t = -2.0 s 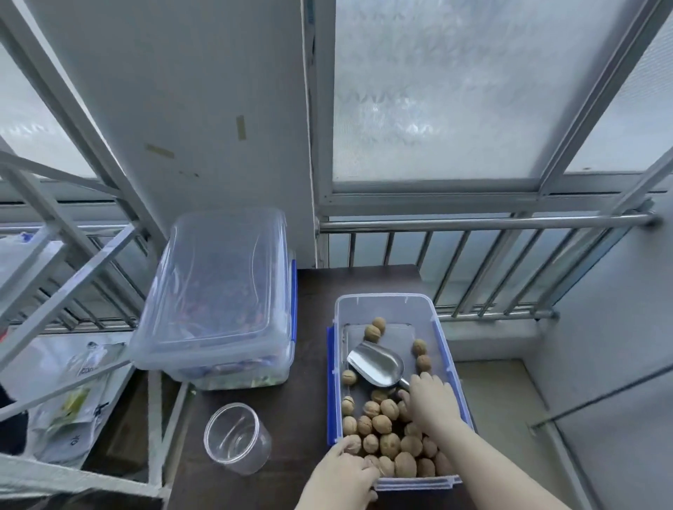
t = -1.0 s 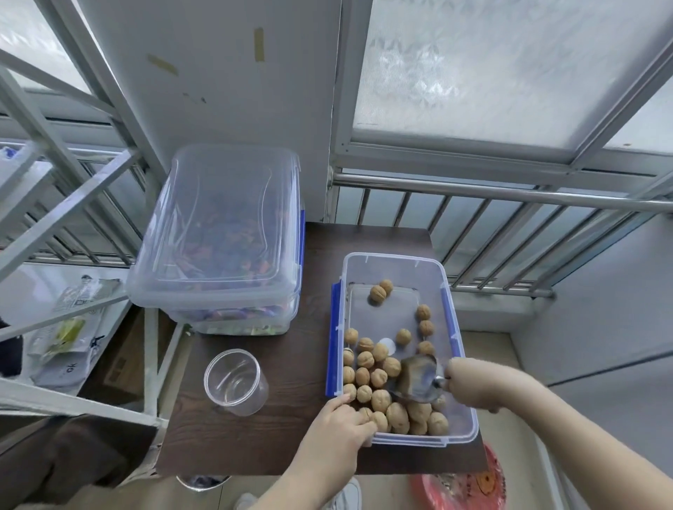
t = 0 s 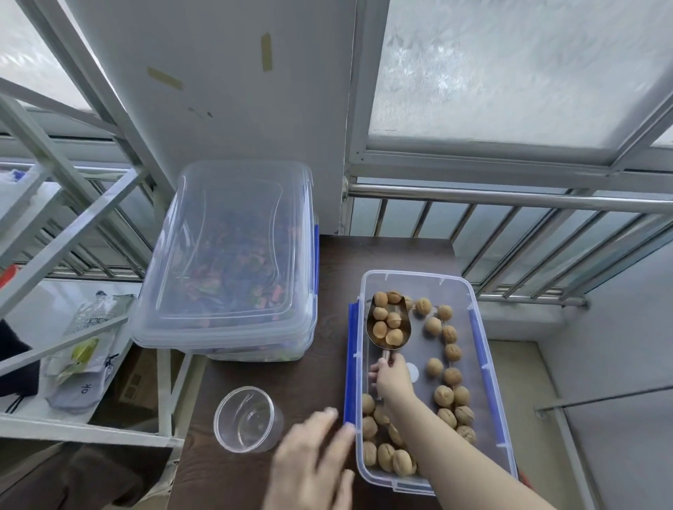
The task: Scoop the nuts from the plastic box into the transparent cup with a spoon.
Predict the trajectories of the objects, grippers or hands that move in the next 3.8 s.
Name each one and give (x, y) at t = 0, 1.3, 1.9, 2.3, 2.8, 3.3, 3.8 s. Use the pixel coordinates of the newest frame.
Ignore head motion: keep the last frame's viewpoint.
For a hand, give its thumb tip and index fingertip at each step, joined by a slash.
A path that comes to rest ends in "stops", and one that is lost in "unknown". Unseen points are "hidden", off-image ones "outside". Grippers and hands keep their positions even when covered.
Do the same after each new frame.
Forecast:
metal scoop: (388, 326) (341, 411) (457, 398) (447, 441) (396, 394) (384, 337) (397, 345)
transparent plastic cup: (248, 421) (309, 403) (294, 410) stops
scoopful of walnuts: (387, 319) (305, 400) (295, 416) stops
scoopful of walnuts: hidden hidden hidden hidden (381, 378) (381, 329) (394, 337)
left hand: (353, 496)/(354, 440) (329, 433)/(298, 374) (332, 459)/(311, 400) (371, 508)/(388, 484) outside/(391, 486) (375, 493)/(390, 468) (327, 480)/(314, 415)
right hand: (382, 362)/(376, 361) (377, 405)/(399, 419) (500, 391)/(502, 395) (481, 431)/(508, 445) (414, 423)/(415, 433) (385, 363)/(374, 370) (402, 385)/(393, 384)

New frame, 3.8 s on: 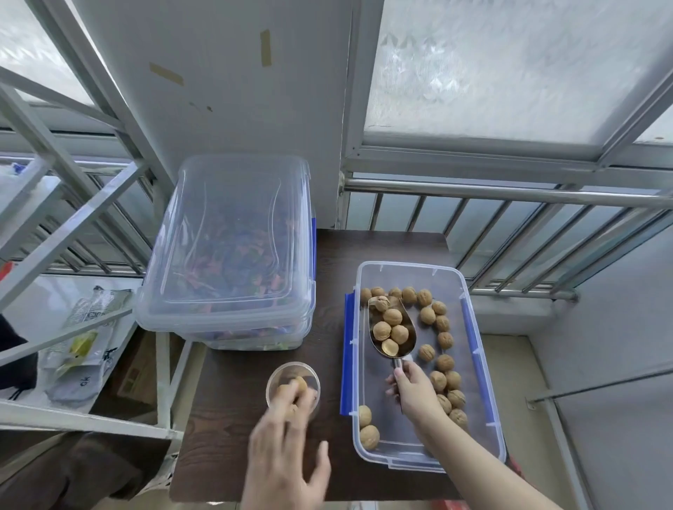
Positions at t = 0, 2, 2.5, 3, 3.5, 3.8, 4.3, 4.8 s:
metal scoop: (392, 332) hidden (421, 317) (429, 319) (353, 384) (319, 392) (330, 371) (428, 321)
scoopful of walnuts: (389, 325) (293, 395) (293, 395) (293, 395) (295, 390) hidden hidden hidden
scoopful of walnuts: hidden hidden (421, 301) (429, 314) (350, 384) (309, 391) (296, 387) (293, 387)

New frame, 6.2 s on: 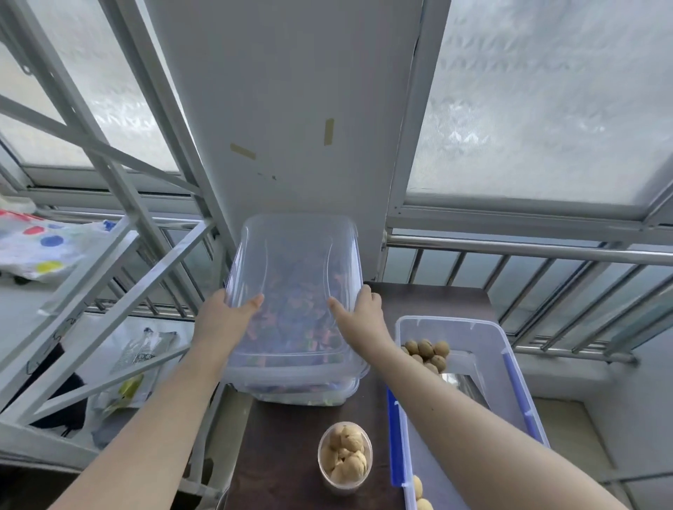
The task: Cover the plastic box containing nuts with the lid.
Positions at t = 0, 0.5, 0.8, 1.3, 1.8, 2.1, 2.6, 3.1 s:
clear plastic lid: (296, 297) (445, 337) (486, 418) (476, 424) stops
clear plastic nut box with blue latches: (463, 410) (463, 410) (463, 410) (463, 410) (473, 435) stops
left hand: (266, 288)/(242, 296) (407, 366)/(359, 323) (439, 431)/(400, 403) (430, 443)/(396, 419) (431, 441)/(398, 419) (430, 438)/(378, 431) (429, 445)/(392, 418) (430, 436)/(394, 408)
right hand: (332, 297)/(357, 290) (518, 347)/(516, 322) (553, 433)/(557, 408) (539, 437)/(544, 416) (536, 436)/(544, 419) (529, 435)/(545, 436) (538, 439)/(549, 427) (537, 436)/(549, 425)

